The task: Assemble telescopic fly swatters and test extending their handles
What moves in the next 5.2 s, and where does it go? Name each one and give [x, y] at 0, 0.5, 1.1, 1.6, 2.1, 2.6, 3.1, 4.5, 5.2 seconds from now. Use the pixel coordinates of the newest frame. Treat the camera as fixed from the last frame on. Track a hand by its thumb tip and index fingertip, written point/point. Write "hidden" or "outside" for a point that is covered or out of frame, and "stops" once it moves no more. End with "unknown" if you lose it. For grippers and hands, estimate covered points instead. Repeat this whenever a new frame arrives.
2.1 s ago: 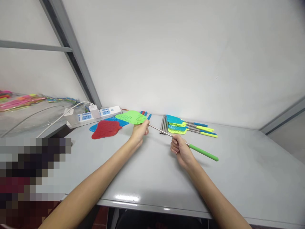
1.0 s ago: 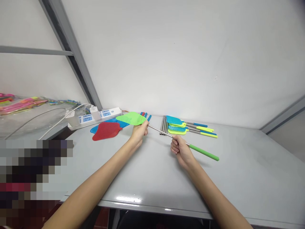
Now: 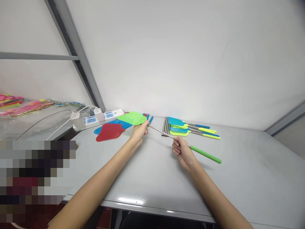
green telescopic fly swatter: [167, 134] [167, 134] [172, 139] [169, 137] [168, 136] [164, 137] [156, 141] [153, 145] [153, 142]
left hand: [150, 123]/[146, 127] [150, 123]/[145, 127] [151, 125]/[152, 132] [150, 122]/[155, 130] [149, 123]/[155, 131] [157, 130]/[160, 137] [168, 138]/[167, 150] [172, 142]/[171, 156] [169, 142]/[166, 153]
right hand: [176, 138]/[179, 145] [176, 138]/[179, 145] [179, 139]/[179, 148] [180, 139]/[180, 149] [180, 139]/[182, 148] [178, 139]/[181, 150] [177, 139]/[175, 153] [174, 142]/[179, 153] [172, 142]/[178, 151]

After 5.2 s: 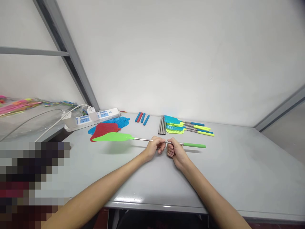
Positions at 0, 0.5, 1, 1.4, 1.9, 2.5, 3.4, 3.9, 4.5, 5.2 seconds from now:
green telescopic fly swatter: [150, 141] [150, 140] [150, 140] [151, 140] [154, 140] stops
left hand: [165, 140]/[162, 151] [163, 139]/[162, 151] [163, 139]/[161, 150] [163, 139]/[161, 150] [163, 139]/[161, 151] [166, 140]/[165, 150] [168, 140]/[167, 149] stops

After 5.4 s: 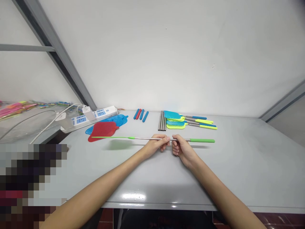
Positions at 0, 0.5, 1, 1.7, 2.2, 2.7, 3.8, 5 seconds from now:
green telescopic fly swatter: [153, 139] [148, 142] [146, 143] [145, 144] [147, 142] [147, 142] [150, 140] [150, 140]
left hand: [169, 138]/[169, 146] [169, 138]/[170, 149] [169, 138]/[167, 151] [170, 138]/[171, 150] [166, 135]/[166, 151] stops
right hand: [173, 136]/[177, 145] [170, 138]/[172, 149] [169, 138]/[174, 149] [170, 138]/[172, 150] [170, 136]/[173, 149] [171, 136]/[173, 149] [169, 139]/[175, 148] [169, 140]/[176, 148]

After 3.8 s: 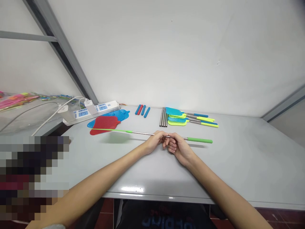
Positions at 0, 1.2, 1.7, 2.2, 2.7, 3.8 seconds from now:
left hand: [168, 134]/[167, 145] [167, 135]/[167, 145] [169, 134]/[163, 144] [169, 134]/[163, 143] [170, 133]/[163, 142] [167, 132]/[159, 139]
right hand: [170, 134]/[175, 143] [171, 135]/[177, 143] [172, 134]/[179, 142] [173, 134]/[180, 141] [174, 133]/[182, 141] [176, 132]/[182, 140]

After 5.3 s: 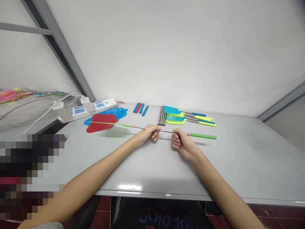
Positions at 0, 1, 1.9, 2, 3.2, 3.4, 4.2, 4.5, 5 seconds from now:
green telescopic fly swatter: [151, 129] [142, 132] [141, 133] [141, 133] [140, 134] [138, 134] [140, 133] stops
left hand: [161, 128]/[154, 136] [167, 131]/[162, 144] [166, 133]/[162, 146] [166, 133]/[163, 146] [166, 133]/[165, 145] [166, 133]/[163, 146] [165, 132]/[167, 144] [164, 127]/[167, 145] [162, 126]/[166, 144]
right hand: [174, 130]/[178, 138] [169, 132]/[172, 142] stops

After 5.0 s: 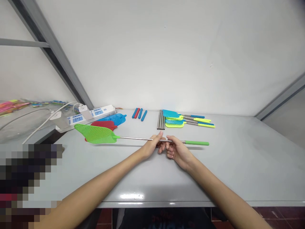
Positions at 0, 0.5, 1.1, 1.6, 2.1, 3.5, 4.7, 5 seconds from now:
left hand: [162, 132]/[167, 150] [163, 133]/[168, 150] [166, 136]/[162, 153] [166, 135]/[160, 151] [166, 135]/[160, 151] [165, 137]/[166, 147] [167, 136]/[167, 144] [166, 136]/[165, 144]

